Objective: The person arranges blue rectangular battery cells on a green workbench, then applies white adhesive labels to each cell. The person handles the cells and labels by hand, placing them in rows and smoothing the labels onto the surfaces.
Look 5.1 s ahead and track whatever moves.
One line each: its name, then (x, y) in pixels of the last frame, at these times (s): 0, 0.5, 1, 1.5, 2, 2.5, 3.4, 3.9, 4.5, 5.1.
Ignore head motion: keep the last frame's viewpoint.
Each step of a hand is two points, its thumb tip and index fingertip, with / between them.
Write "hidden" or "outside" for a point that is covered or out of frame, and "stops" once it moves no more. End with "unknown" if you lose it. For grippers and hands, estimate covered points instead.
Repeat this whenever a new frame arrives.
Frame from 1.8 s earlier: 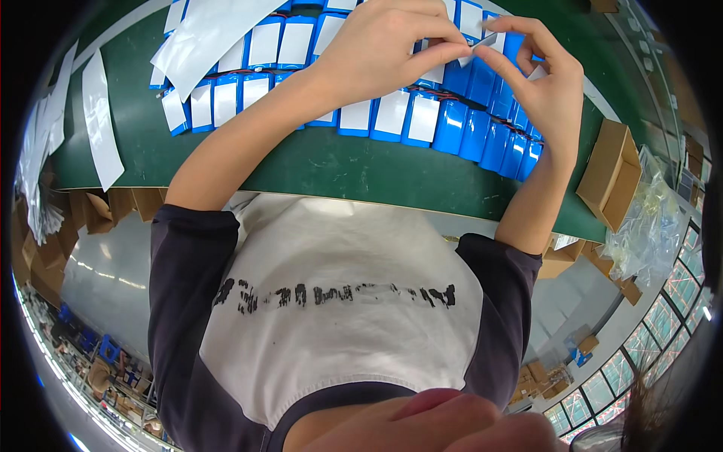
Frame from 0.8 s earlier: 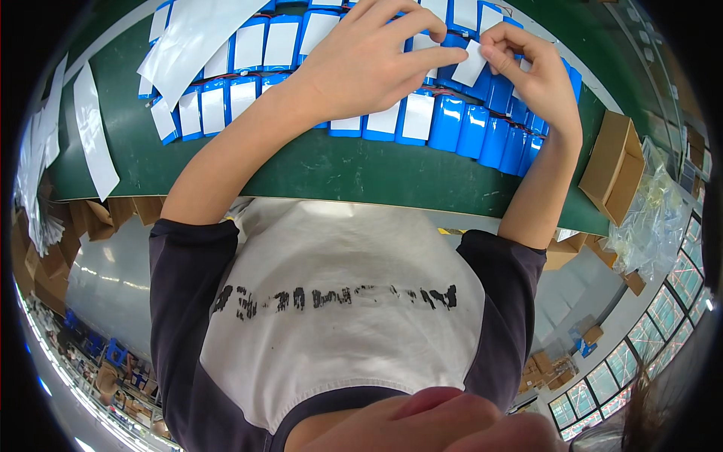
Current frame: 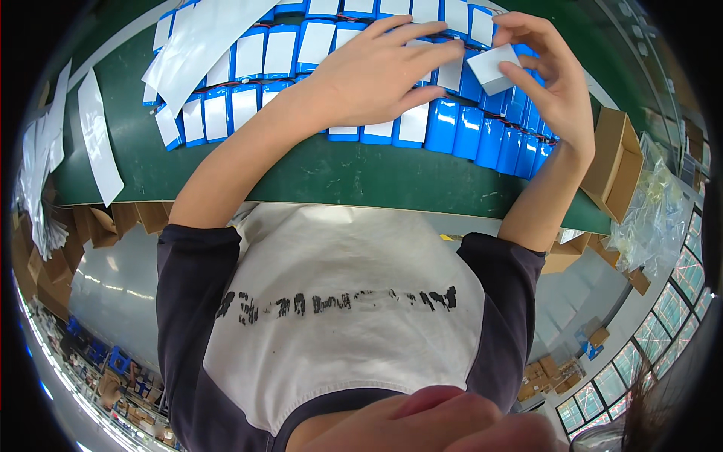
white adhesive label: (493, 64) (493, 57) (487, 79) (475, 81) stops
white adhesive label: hidden hidden (501, 97) (506, 78) (458, 132) (448, 135) (446, 132) stops
glossy white backing sheet: (200, 43) (200, 43) (200, 43) (200, 43) (200, 43) (200, 43) (200, 43) (200, 43) (244, 2) outside
left hand: (437, 88)/(451, 58) (438, 74)/(451, 43) (440, 100)/(473, 89) (437, 100)/(461, 86) (402, 98)/(416, 91) (392, 153)/(434, 144) (396, 153)/(427, 142) (404, 149)/(443, 136) (213, 16)/outside (222, 2)/outside
right hand: (503, 65)/(501, 22) (505, 51)/(506, 36) (488, 73)/(485, 58) (496, 57)/(492, 41) (452, 117)/(443, 107) (441, 125)/(437, 113) (466, 116)/(471, 109) (485, 146)/(486, 139) (438, 100)/(442, 89) outside

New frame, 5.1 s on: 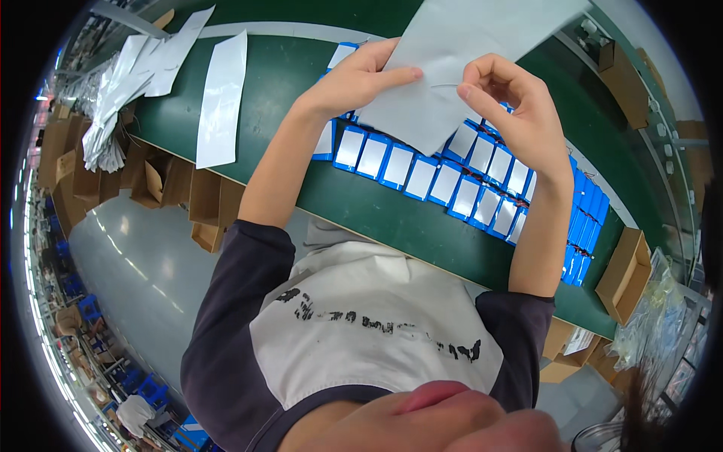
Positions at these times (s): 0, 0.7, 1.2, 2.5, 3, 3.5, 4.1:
glossy white backing sheet: (463, 54) (447, 75) (221, 89) (215, 92) stops
left hand: (421, 75)/(426, 58) (463, 105)/(459, 95) (225, 104)/(218, 92) unknown
right hand: (461, 94)/(464, 92) (466, 79)/(473, 75) (485, 69)/(485, 68) (599, 90)/(596, 89) (675, 125)/(672, 125) (685, 190)/(670, 177) (470, 229)/(472, 200)

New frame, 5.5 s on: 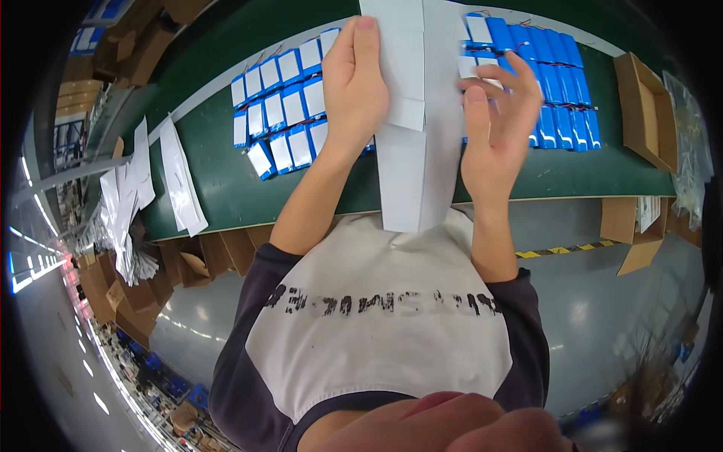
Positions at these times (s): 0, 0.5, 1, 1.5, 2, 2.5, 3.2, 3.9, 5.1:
long white label sheet: (416, 102) (412, 126) (402, 125) (380, 135) (394, 134) (360, 111) (356, 133) (339, 62) (339, 62)
short strip of white labels: hidden hidden hidden hidden (492, 174) (508, 128) (517, 47) (526, 31) (521, 43)
left hand: (373, 24)/(395, 45) (375, 85)/(393, 84) (419, 164)/(393, 77) (378, 175)/(351, 86) (361, 163)/(376, 75) (351, 142)/(335, 70) (343, 163)/(350, 89) (443, 41)/(450, 21) (477, 52)/(496, 38)
right hand: (474, 83)/(490, 60) (432, 87)/(443, 64) (434, 107)/(444, 58) (435, 97)/(409, 55) (481, 86)/(471, 77) (499, 68)/(478, 66) (518, 29)/(503, 36) (510, 15)/(509, 17) (501, 25)/(506, 25)

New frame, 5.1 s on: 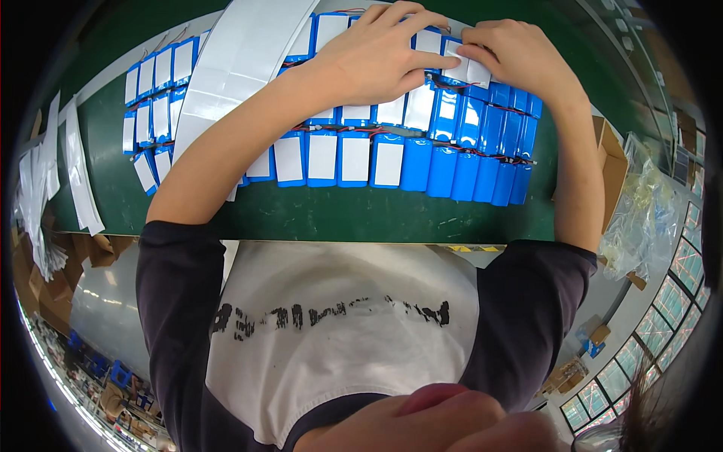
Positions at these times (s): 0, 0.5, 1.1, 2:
short strip of white labels: (479, 70) (480, 72) (506, 73) (531, 73)
white adhesive label: (455, 61) (457, 60) (458, 61) (481, 67)
left hand: (419, 72)/(450, 60) (425, 63)/(457, 54) (442, 79)/(472, 61) (460, 78)/(477, 61)
right hand: (465, 45)/(471, 44) (465, 51)/(486, 47) (506, 53)/(501, 46) (543, 61)/(531, 34)

